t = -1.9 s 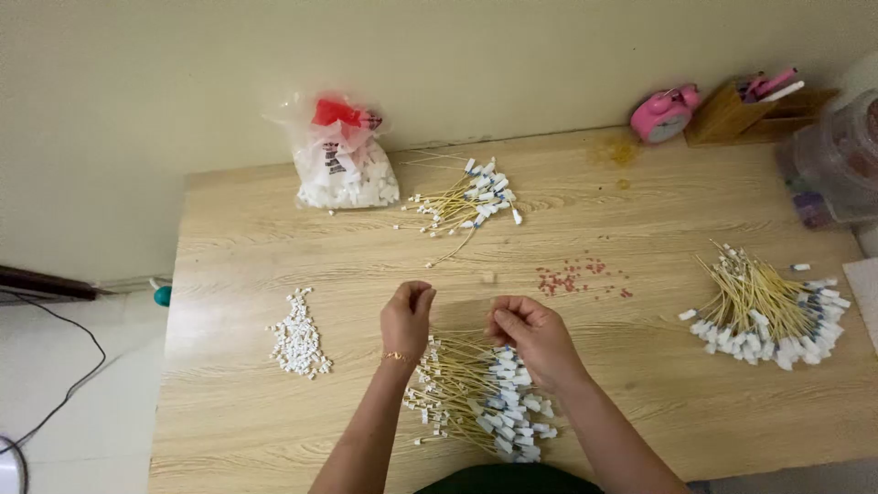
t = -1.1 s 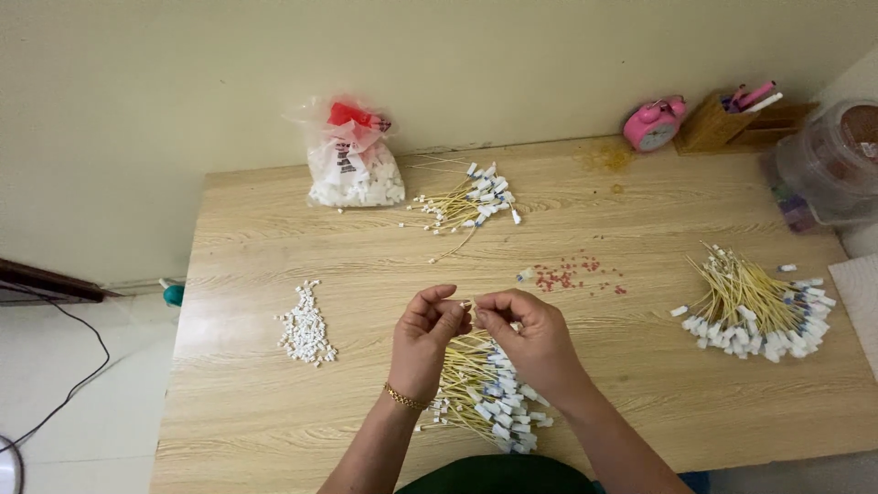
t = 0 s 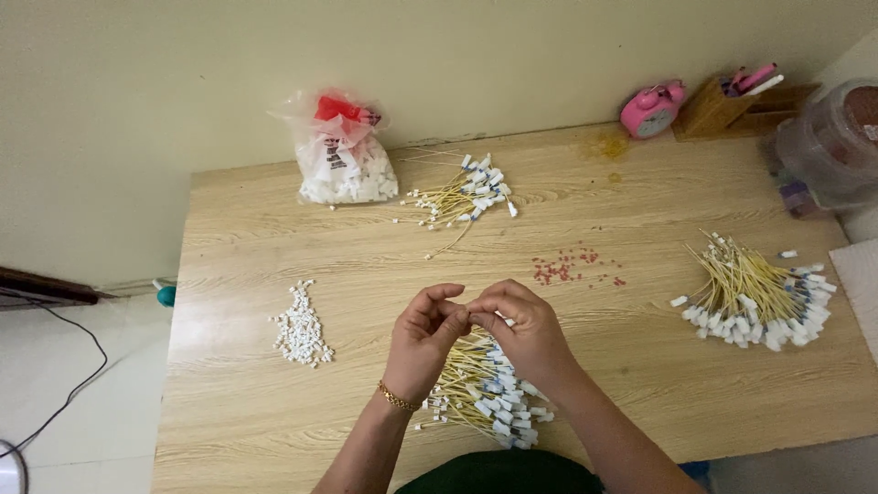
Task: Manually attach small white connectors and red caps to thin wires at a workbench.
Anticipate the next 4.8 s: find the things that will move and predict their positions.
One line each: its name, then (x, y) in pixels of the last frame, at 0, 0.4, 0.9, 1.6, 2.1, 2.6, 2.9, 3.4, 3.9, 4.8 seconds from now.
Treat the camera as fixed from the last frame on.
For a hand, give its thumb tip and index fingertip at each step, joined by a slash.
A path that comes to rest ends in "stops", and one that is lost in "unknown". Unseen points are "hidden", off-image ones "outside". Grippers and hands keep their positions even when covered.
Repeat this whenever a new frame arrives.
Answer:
thin yellow wire with white connectors: (483, 316) (477, 316) (460, 325) hidden hidden hidden hidden hidden hidden hidden
thin yellow wire with white connectors: (457, 239) (457, 239) (457, 239) (469, 238) (463, 247) (482, 272) (483, 311) (487, 320) (479, 317) hidden
left hand: (463, 316)/(461, 292) (456, 316)/(454, 292) (411, 330)/(405, 322) (442, 272)/(436, 267) (430, 270)/(430, 270) (440, 301)/(439, 294) (449, 305)/(450, 298) (460, 314)/(458, 299) (455, 310)/(453, 295) (395, 290)/(394, 279)
right hand: (473, 319)/(472, 310) (470, 316)/(466, 313) (514, 303)/(515, 301) (534, 272)/(542, 271) (508, 277)/(509, 277) (485, 302)/(478, 295) (473, 312)/(475, 303) (476, 316)/(474, 310) (472, 315)/(472, 308) (462, 347)/(466, 337)

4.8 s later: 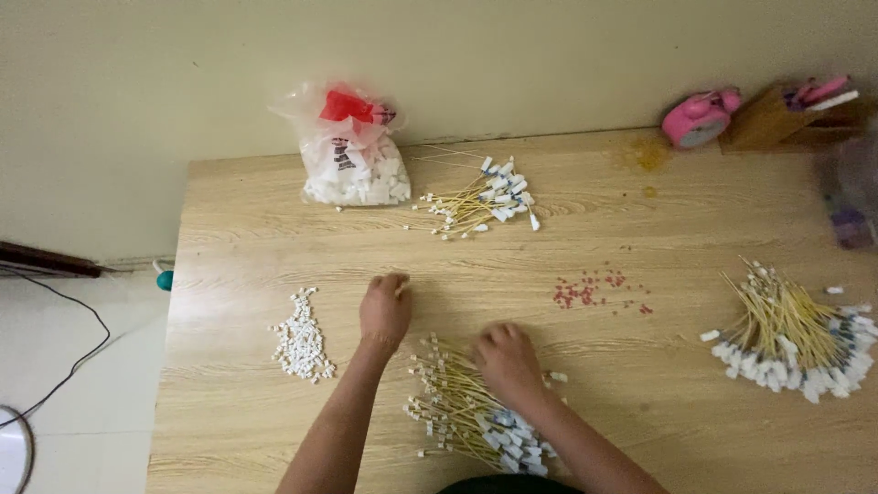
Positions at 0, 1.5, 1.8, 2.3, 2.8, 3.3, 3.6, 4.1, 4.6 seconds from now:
thin yellow wire with white connectors: hidden (452, 326) (458, 327) (448, 321) (450, 324) (488, 330) (496, 335) (489, 354) (487, 355)
left hand: (405, 290)/(403, 277) (423, 338)/(423, 332) (430, 342)/(431, 334) (425, 340)/(425, 333) (425, 340)/(426, 333) (452, 342)/(453, 329) (459, 348)/(457, 331) (464, 353)/(461, 329) (462, 354)/(461, 329)
right hand: (474, 356)/(479, 345) (516, 310)/(523, 313) (516, 313)/(522, 312) (500, 323)/(503, 319) (481, 331)/(488, 325) (482, 344)/(474, 337) (479, 356)/(476, 345) (478, 363)/(476, 354) (477, 363)/(477, 356)

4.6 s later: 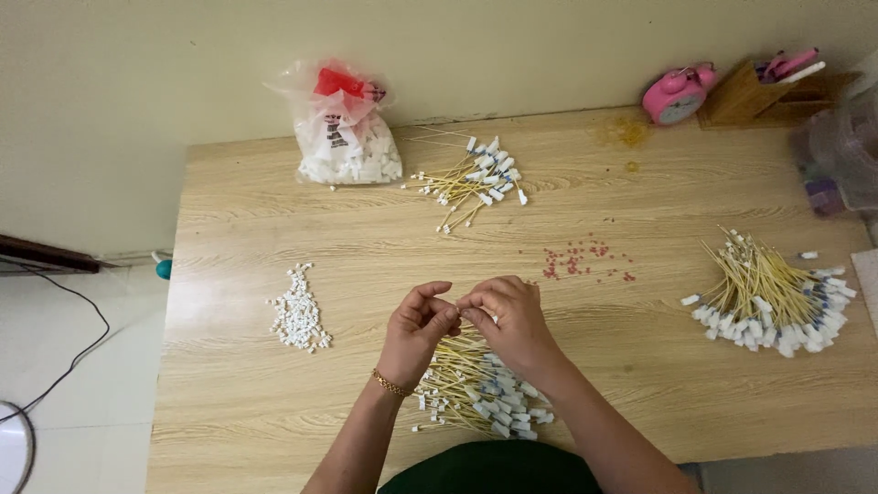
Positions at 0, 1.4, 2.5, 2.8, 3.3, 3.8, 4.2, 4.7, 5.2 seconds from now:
thin yellow wire with white connectors: (475, 312) (476, 310) (480, 305) (479, 305) (479, 306) (453, 326) hidden hidden hidden
thin yellow wire with white connectors: (454, 209) (454, 209) (454, 209) (454, 209) (454, 209) (454, 209) (458, 203) (456, 201) (439, 218)
left hand: (451, 310)/(450, 289) (450, 309)/(449, 280) (455, 303)/(456, 275) (460, 304)/(462, 278) (457, 308)/(458, 282) (420, 317)/(416, 314) (446, 250)/(443, 241) (442, 235)/(439, 234) (410, 241)/(410, 236)
right hand: (464, 314)/(464, 308) (463, 311)/(463, 309) (473, 310)/(470, 304) (471, 310)/(468, 303) (469, 308)/(463, 306) (512, 262)/(520, 263) (527, 261)/(533, 263) (515, 274)/(511, 271) (478, 266)/(474, 262)

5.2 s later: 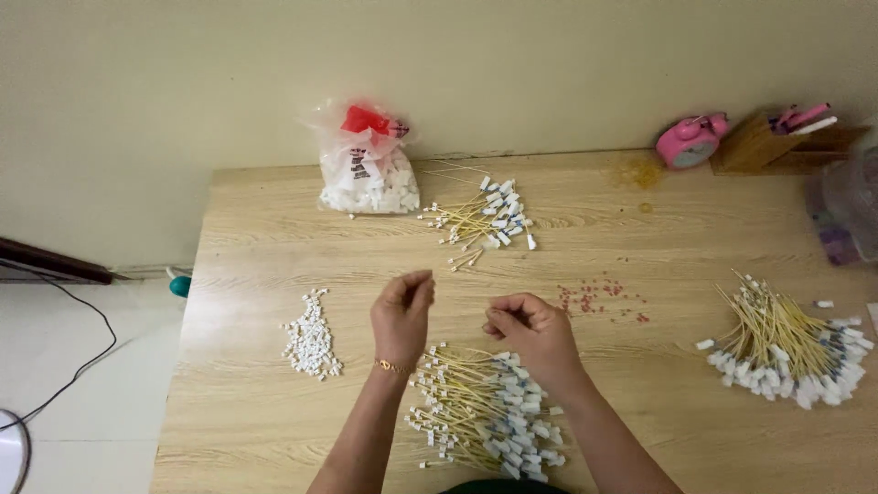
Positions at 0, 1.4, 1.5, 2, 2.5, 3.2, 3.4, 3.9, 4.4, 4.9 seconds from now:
thin yellow wire with white connectors: (461, 272) (485, 352) (481, 352) (474, 355) hidden hidden hidden hidden hidden hidden
thin yellow wire with white connectors: hidden hidden hidden hidden (479, 258) (491, 265) (501, 297) (503, 337) (505, 345) (496, 363)
left hand: (426, 283)/(426, 277) (460, 350)/(462, 329) (457, 353)/(458, 334) (431, 353)/(430, 351) (456, 278)/(453, 268) (459, 273)/(456, 267) (462, 302)/(467, 299) (481, 332)/(482, 321) (480, 340)/(480, 319) (473, 361)/(476, 343)
right hand: (494, 313)/(490, 308) (473, 349)/(468, 346) (470, 352)/(464, 350) (528, 354)/(531, 346) (545, 341)/(553, 344) (513, 326)/(509, 316) (498, 326)/(497, 317) (494, 343)/(495, 334) (492, 347)/(491, 341) (481, 367)/(479, 364)

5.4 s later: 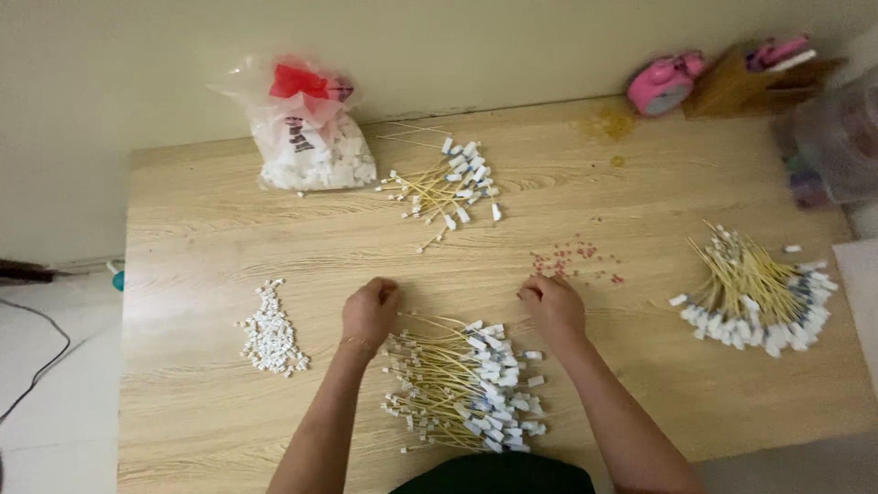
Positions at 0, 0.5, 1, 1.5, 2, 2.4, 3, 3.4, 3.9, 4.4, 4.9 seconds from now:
thin yellow wire with white connectors: (435, 239) (436, 243) (439, 245) (424, 266) (457, 356) (480, 399) (494, 387) (487, 376) (467, 349) hidden hidden
left hand: (397, 294)/(393, 291) (425, 256)/(421, 256) (426, 256)/(421, 254) (405, 276)/(402, 274) (426, 320)/(434, 315) (451, 341)/(448, 317) (460, 342)/(459, 314) (447, 357)/(448, 332) (432, 353)/(432, 338) (423, 234)/(419, 223) (480, 193)/(486, 183)
right hand: (524, 291)/(529, 288) (530, 296)/(534, 293) (522, 300)/(527, 297) (505, 301)/(507, 300) (465, 340)/(458, 329) (465, 355)/(464, 344) (473, 354)/(472, 345) (459, 357)/(454, 352) (499, 326)/(508, 326) (527, 309)/(536, 314) (540, 318)/(547, 316)

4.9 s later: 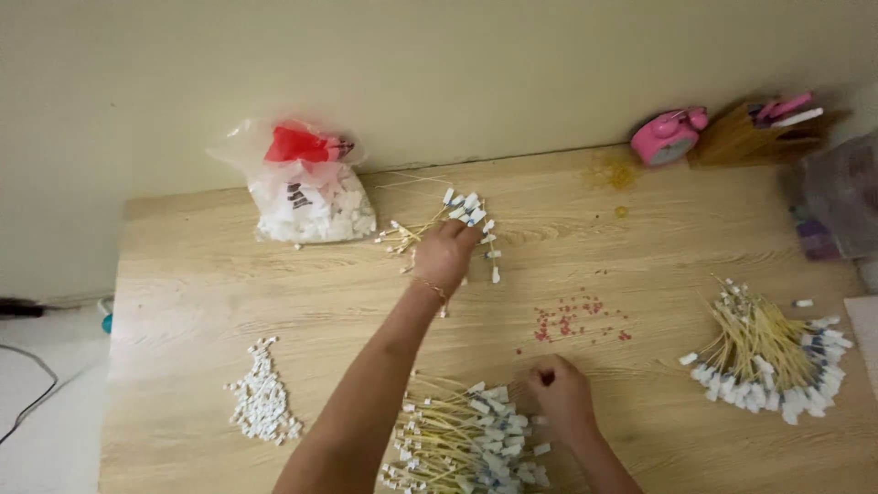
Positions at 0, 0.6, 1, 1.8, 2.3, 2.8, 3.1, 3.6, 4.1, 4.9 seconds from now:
thin yellow wire with white connectors: hidden hidden hidden (433, 377) (435, 392) (444, 406) (450, 402) (458, 407) (451, 410) (456, 436)
left hand: (468, 244)/(475, 234) (487, 201)/(478, 193) (487, 195)/(484, 194) (405, 403)/(405, 395) (406, 415)/(407, 402) (412, 419)/(415, 404) (414, 417)/(416, 402) (425, 420)/(429, 408) (422, 416)/(425, 407) (432, 435)/(428, 415)
right hand: (532, 374)/(540, 372) (538, 378)/(547, 377) (541, 380)/(548, 376) (515, 360)/(525, 357) (557, 359)/(558, 357) (565, 363)/(569, 358) (586, 365)/(590, 359) (570, 369)/(578, 370) (471, 416)/(467, 408) (445, 448)/(447, 441)

